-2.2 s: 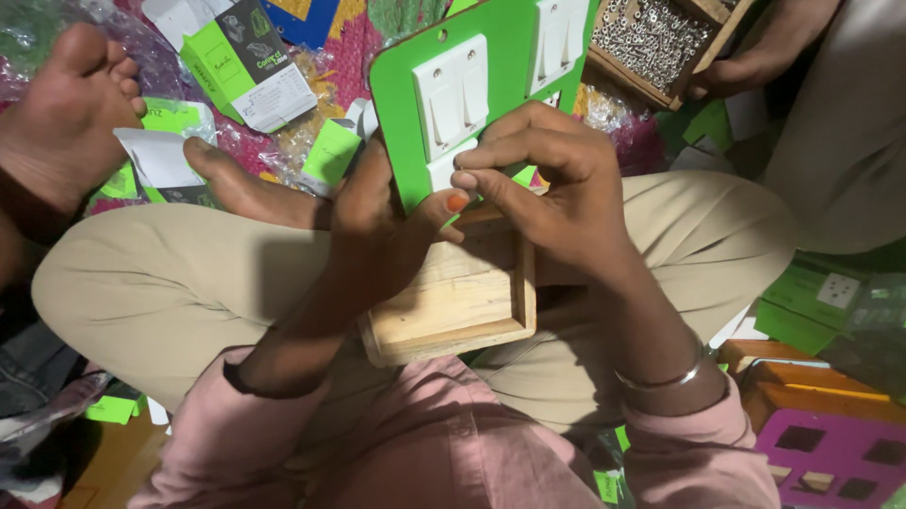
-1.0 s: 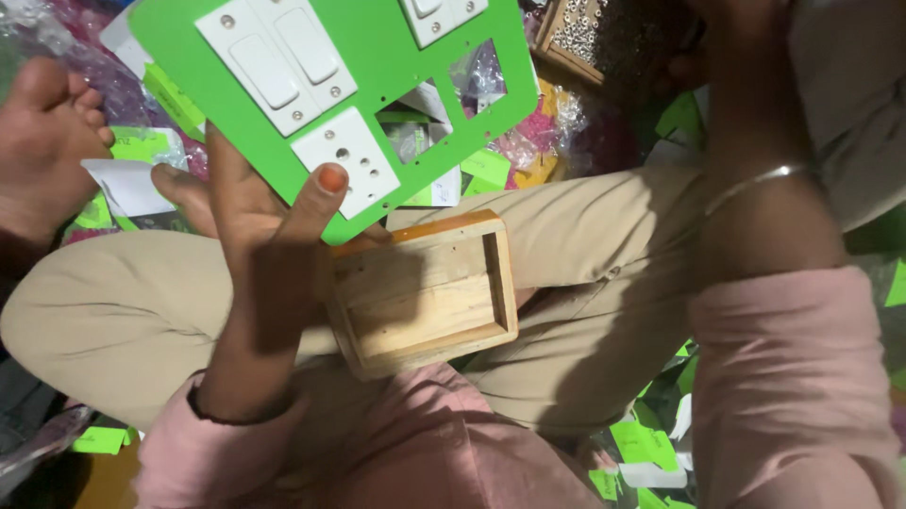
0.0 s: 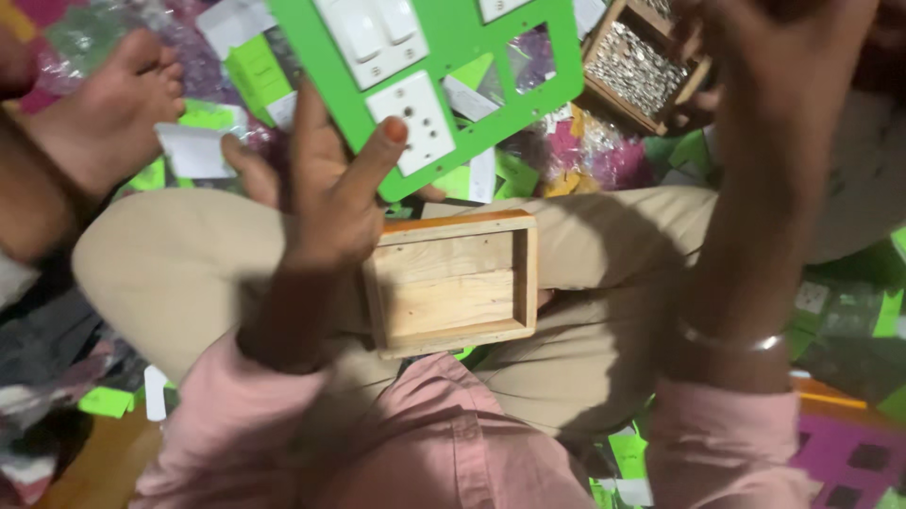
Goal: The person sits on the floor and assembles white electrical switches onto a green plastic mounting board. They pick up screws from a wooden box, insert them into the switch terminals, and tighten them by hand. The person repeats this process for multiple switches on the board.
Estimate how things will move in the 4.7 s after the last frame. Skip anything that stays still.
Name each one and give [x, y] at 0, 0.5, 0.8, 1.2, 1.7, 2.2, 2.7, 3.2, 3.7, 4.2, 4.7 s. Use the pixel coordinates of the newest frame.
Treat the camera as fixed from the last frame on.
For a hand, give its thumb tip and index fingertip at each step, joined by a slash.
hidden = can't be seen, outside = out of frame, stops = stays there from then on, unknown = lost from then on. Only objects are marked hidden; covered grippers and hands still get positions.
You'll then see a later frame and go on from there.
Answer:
green switch board with white switches: [432, 64] [467, 60] [474, 62] [476, 63] [457, 52] [461, 54] [592, 36] [624, 56] [593, 102] [524, 24] [452, 1]
left hand: [400, 122]/[362, 44] [431, 129]/[396, 57] [444, 131]/[409, 60] [443, 132]/[412, 62] [423, 132]/[393, 55] [415, 141]/[382, 48] [502, 231]/[579, 189] [484, 190]/[568, 173] [530, 240]/[574, 202] [448, 80]/[447, 40] [353, 52]/[356, 23]

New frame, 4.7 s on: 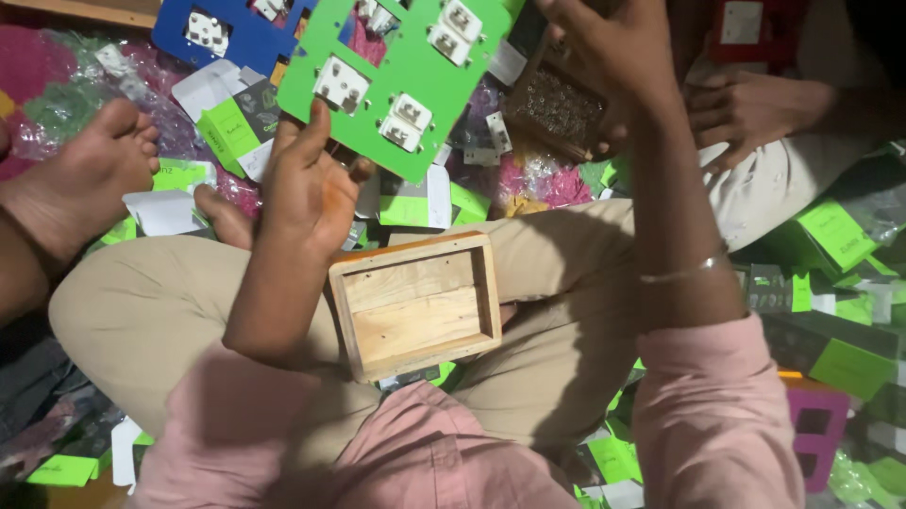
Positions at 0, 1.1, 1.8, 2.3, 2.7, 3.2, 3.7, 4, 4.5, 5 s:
green switch board with white switches: [396, 64] [368, 56] [418, 82] [451, 97] [453, 96] [453, 93] [457, 93] [452, 87] [451, 81] [450, 80]
left hand: [315, 108]/[317, 85] [294, 102]/[294, 75] [346, 116]/[343, 85] [383, 136]/[384, 112] [384, 141]/[386, 113] [386, 141]/[382, 112] [386, 144]/[384, 113] [382, 143]/[380, 111] [377, 141]/[374, 110] [377, 139]/[366, 99]
right hand: [554, 15]/outside [532, 90]/[544, 81] [503, 93]/[511, 70] [468, 118]/[465, 97] [433, 147]/[433, 132] [431, 149]/[432, 129] [431, 149]/[437, 132] [429, 151]/[438, 129] [422, 159]/[437, 138] [419, 162]/[440, 139]

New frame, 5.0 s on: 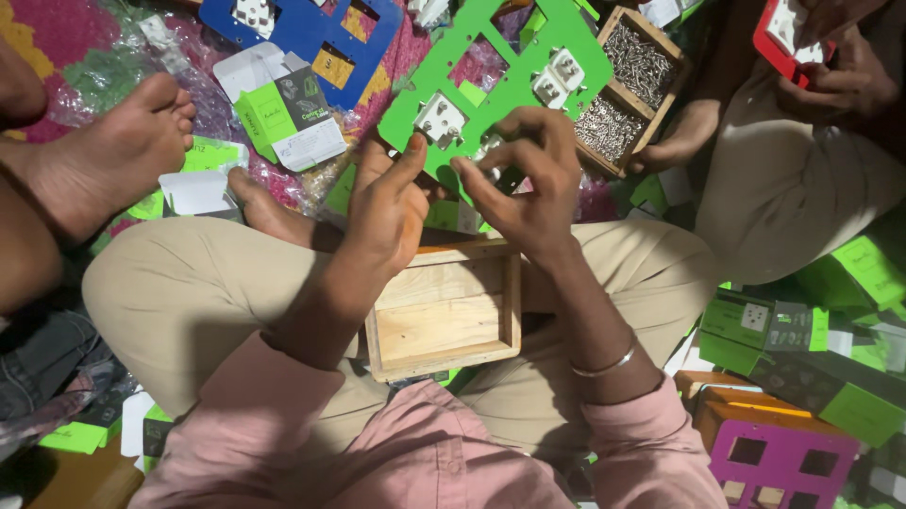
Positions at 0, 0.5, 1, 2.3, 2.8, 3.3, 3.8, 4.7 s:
green switch board with white switches: [495, 88] [496, 86] [480, 90] [421, 71] [416, 69] [415, 67] [430, 71] [465, 252]
left hand: [417, 141]/[408, 98] [416, 143]/[412, 98] [409, 143]/[405, 106] [349, 109]/[344, 81] [347, 109]/[341, 78] [347, 108]/[342, 84] [350, 109]/[350, 77] [440, 181]/[460, 185]
right hand: [456, 168]/[481, 147] [450, 173]/[478, 138] [436, 171]/[465, 134] [600, 146]/[602, 141] [588, 118]/[591, 108] [580, 106]/[584, 99] [601, 88]/[609, 90] [492, 180]/[481, 156]

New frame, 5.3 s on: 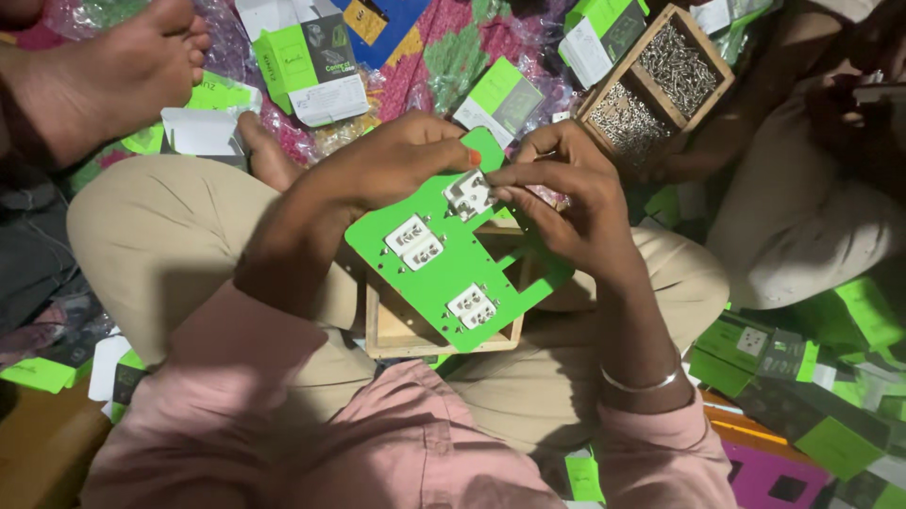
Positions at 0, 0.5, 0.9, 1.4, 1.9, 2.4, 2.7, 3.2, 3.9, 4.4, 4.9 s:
green switch board with white switches: [456, 243] [460, 244] [437, 241] [436, 243] [436, 244] [438, 242] [440, 242] [456, 245] [457, 247] [458, 250] [456, 260]
left hand: [475, 157]/[471, 185] [476, 159]/[474, 184] [431, 144]/[434, 178] [428, 143]/[435, 179] [431, 141]/[441, 176] [428, 136]/[438, 172] [432, 139]/[443, 171] [467, 139]/[470, 175] [472, 141]/[469, 181] [471, 143]/[472, 184] [477, 154]/[480, 190]
right hand: [502, 195]/[495, 175] [510, 200]/[493, 175] [492, 208]/[481, 178] [487, 209]/[474, 182] [489, 206]/[477, 180] [489, 205]/[481, 178] [490, 200]/[485, 177] [495, 191]/[493, 175] [493, 190]/[495, 174] [493, 195]/[492, 175] [495, 202]/[490, 184]

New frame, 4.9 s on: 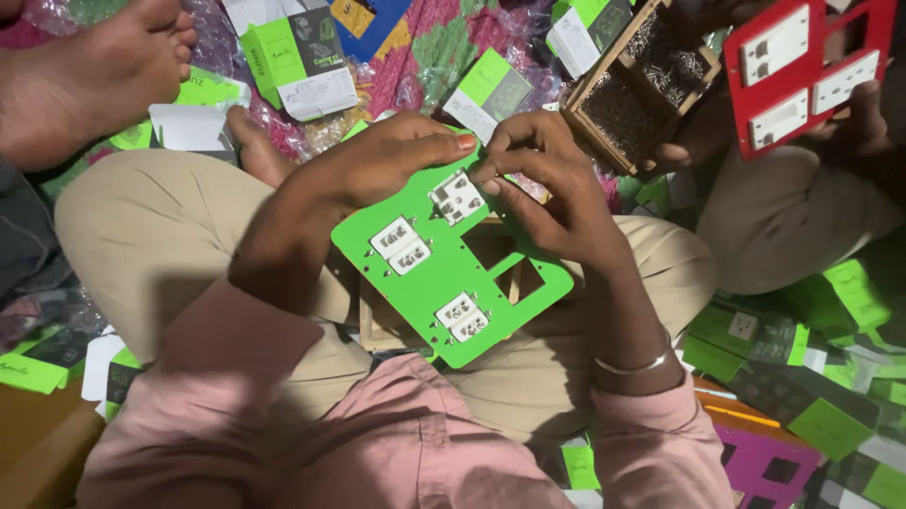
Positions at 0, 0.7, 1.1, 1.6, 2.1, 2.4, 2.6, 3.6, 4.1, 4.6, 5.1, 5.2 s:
green switch board with white switches: [450, 250] [454, 253] [455, 237] [459, 230] [456, 235] [458, 239] [457, 245] [447, 251] stops
small metal nut: [478, 180] [481, 186] [481, 174] hidden hidden hidden hidden [501, 169] [476, 182] stops
left hand: [468, 145]/[472, 181] [472, 147]/[467, 188] [475, 147]/[478, 172] [475, 147]/[486, 152] [479, 155]/[482, 162] [481, 156]/[481, 167] [485, 160]/[488, 172] [481, 164]/[479, 183] [478, 157]/[473, 181] stops
right hand: [487, 191]/[481, 174] [487, 192]/[484, 179] [490, 181]/[486, 166] [494, 177]/[490, 154] [499, 191]/[487, 147] [493, 192]/[489, 147] [495, 186]/[495, 140] [507, 178]/[510, 162] [483, 189]/[481, 174] [485, 187]/[482, 174] stops

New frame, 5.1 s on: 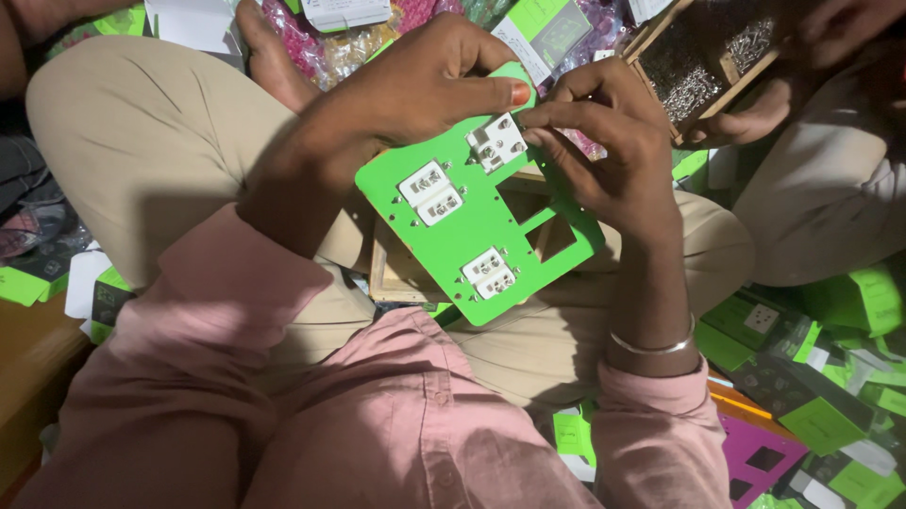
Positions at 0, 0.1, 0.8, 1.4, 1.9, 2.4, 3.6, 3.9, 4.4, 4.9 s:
green switch board with white switches: [478, 197] [479, 197] [477, 198] [479, 199] [480, 194] [480, 195] [474, 185] [468, 188] [451, 185] [453, 170]
left hand: [527, 97]/[519, 122] [527, 95]/[515, 122] [528, 95]/[522, 122] [529, 98]/[522, 121] [523, 89]/[519, 110] [519, 87]/[519, 107] [509, 72]/[512, 100] [501, 73]/[503, 100] [475, 61]/[488, 79] [470, 45]/[479, 65]
right hand: [527, 135]/[535, 117] [528, 134]/[537, 119] [533, 136]/[532, 119] [529, 140]/[538, 120] [543, 149]/[543, 110] [528, 156]/[538, 123] [506, 171]/[528, 102] [495, 172]/[511, 104] [486, 182]/[503, 128] [503, 171]/[520, 118]

